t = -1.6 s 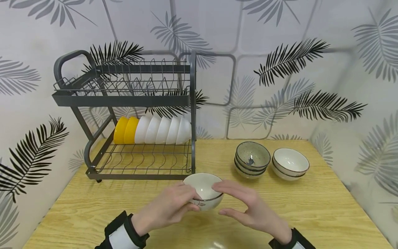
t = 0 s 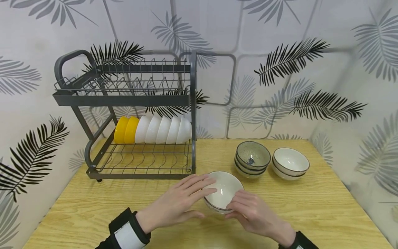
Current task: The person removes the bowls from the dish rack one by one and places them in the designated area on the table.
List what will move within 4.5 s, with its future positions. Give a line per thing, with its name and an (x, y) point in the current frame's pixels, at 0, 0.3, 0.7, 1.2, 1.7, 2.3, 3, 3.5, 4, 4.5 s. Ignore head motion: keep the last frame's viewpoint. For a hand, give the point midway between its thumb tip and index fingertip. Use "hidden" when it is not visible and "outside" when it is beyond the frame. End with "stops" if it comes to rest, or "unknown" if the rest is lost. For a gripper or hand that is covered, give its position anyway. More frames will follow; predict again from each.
white bowl with brown rim and floral print: (223, 192) (231, 188) (247, 179) (270, 166) (287, 156) (294, 154) stops
left hand: (210, 198) (206, 195) (203, 193) unknown
right hand: (224, 206) (233, 203) (246, 193) (265, 181) (279, 169) (284, 163) (283, 166) (283, 166) (280, 162) (278, 161)

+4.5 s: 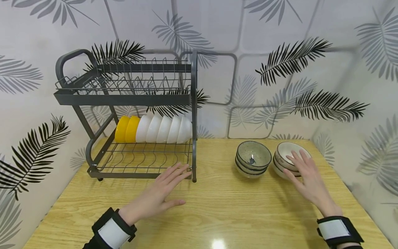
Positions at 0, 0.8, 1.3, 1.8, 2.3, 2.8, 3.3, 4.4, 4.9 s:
left hand: (190, 182) (158, 149) (141, 137) (132, 129) (128, 123) (129, 123) (127, 127) (121, 124) (119, 127)
right hand: (279, 161) (275, 162) (272, 164) (269, 168) (263, 176) (257, 185) (256, 194) (258, 199) (256, 194)

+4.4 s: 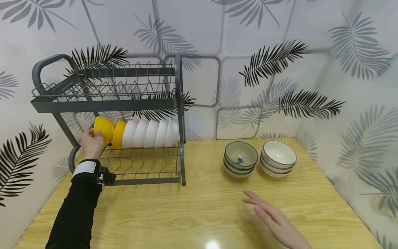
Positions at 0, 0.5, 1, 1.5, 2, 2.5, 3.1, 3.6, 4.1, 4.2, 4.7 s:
yellow bowl: (104, 131) (102, 130) (104, 133) (119, 139) (142, 145) (166, 158) (191, 178) (201, 190) (204, 196) (204, 197) (218, 197)
left hand: (106, 130) (104, 132) (106, 135) (119, 144) (143, 153) (169, 169) (189, 190) (195, 201) (196, 207) (197, 208) (199, 205)
right hand: (245, 197) (243, 193) (242, 187) (239, 183) (233, 176) (227, 173) (219, 181) (214, 194) (214, 205) (215, 206) (225, 206)

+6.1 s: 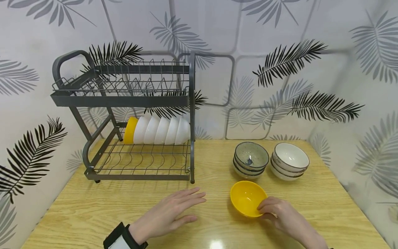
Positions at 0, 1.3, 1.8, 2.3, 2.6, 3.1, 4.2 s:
left hand: (203, 202) (174, 167) (155, 150) (144, 140) (139, 136) (135, 131) (133, 130)
right hand: (255, 207) (246, 197) stops

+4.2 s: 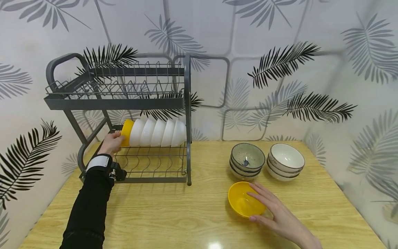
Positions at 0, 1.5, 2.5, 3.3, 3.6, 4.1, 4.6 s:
yellow bowl: (126, 133) (120, 134) (119, 136) (134, 144) (144, 149) (168, 158) (199, 171)
left hand: (129, 133) (120, 130) (117, 132) (131, 141) (141, 147) (164, 156) (194, 169)

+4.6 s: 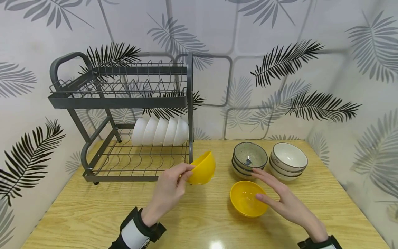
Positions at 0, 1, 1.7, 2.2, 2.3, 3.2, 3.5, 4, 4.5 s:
yellow bowl: (201, 169) (243, 185) (248, 197) (250, 198) stops
left hand: (196, 168) (237, 189) (243, 201) (246, 195) (243, 189) (244, 191) (245, 192) (245, 192) (242, 190)
right hand: (250, 180) (259, 174) (254, 182) (251, 188) (251, 188) (253, 193) stops

